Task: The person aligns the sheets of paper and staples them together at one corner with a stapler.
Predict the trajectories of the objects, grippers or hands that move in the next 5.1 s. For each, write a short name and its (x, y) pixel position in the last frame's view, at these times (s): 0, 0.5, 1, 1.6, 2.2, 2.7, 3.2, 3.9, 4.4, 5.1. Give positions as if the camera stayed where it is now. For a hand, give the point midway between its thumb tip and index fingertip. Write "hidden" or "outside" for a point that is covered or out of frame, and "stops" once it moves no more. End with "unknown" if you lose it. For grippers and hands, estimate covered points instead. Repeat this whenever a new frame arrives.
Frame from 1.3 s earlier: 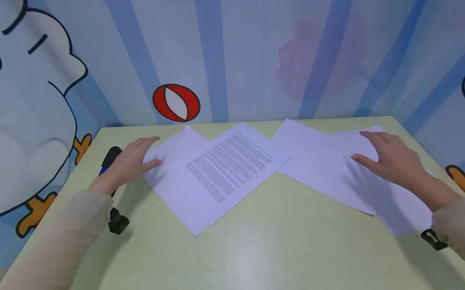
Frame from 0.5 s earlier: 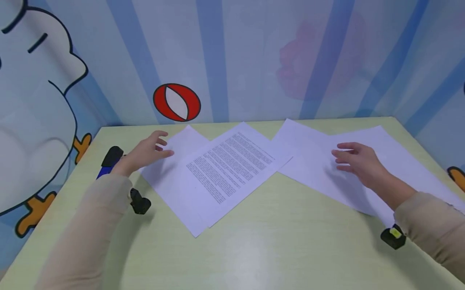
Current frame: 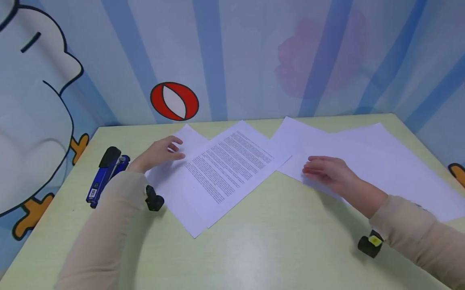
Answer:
printed sheet of paper: (225, 167) (225, 167) (225, 167) (226, 167) (226, 167) (227, 169) (230, 170) (247, 170) (252, 178) (257, 198)
left hand: (187, 149) (193, 149) (197, 150) (197, 155) (198, 156) (196, 156) (196, 157) (212, 174) (216, 167) (215, 155)
right hand: (301, 159) (284, 171) (276, 172) (269, 172) (269, 170) (266, 165) (267, 160) (276, 155) (276, 160) (277, 173)

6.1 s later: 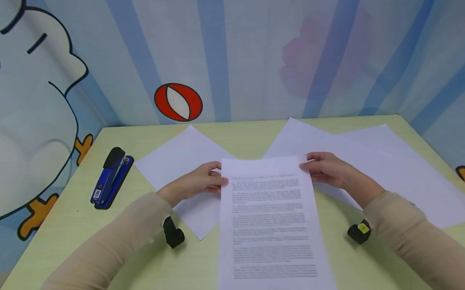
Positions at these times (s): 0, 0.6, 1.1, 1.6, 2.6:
printed sheet of paper: (270, 226) (274, 238) stops
left hand: (229, 175) (224, 174) (223, 173) (211, 169) (152, 155)
right hand: (295, 164) (290, 173) (291, 176) (296, 173) (272, 148)

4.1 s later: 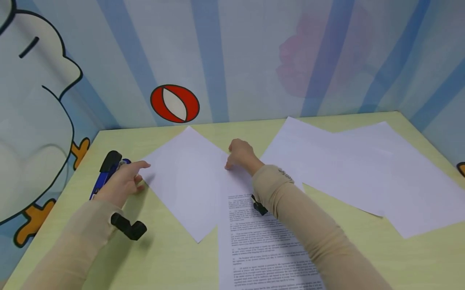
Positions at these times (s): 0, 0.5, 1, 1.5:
blank white sheet of paper: (193, 176) (193, 173) (193, 171) (189, 158)
left hand: (147, 165) (151, 164) (167, 171) (163, 161)
right hand: (229, 158) (228, 159) (229, 158) (225, 146)

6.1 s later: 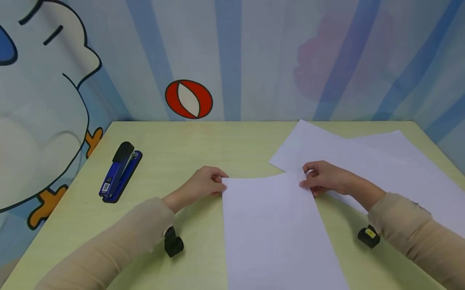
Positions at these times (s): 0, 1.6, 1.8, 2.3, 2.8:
left hand: (228, 181) (251, 150) (261, 151) (267, 148) (273, 148)
right hand: (297, 178) (374, 152) (387, 152) (391, 154) (389, 155)

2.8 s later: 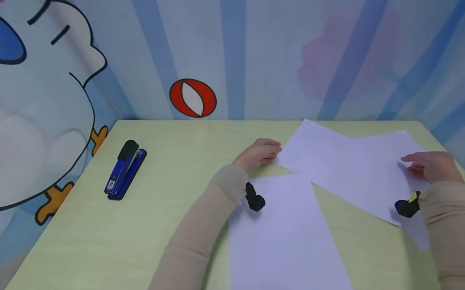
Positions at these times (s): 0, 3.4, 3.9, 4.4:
blank white sheet of paper: (344, 168) (316, 156) (318, 167) (325, 194)
left hand: (276, 147) (268, 152) (267, 156) (270, 166)

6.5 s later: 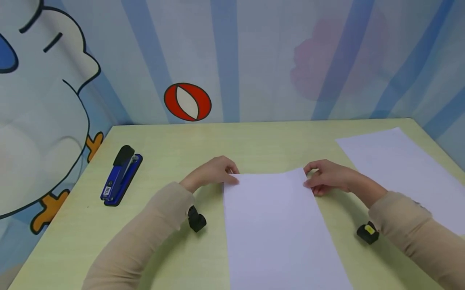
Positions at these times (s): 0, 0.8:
left hand: (238, 177) (225, 176)

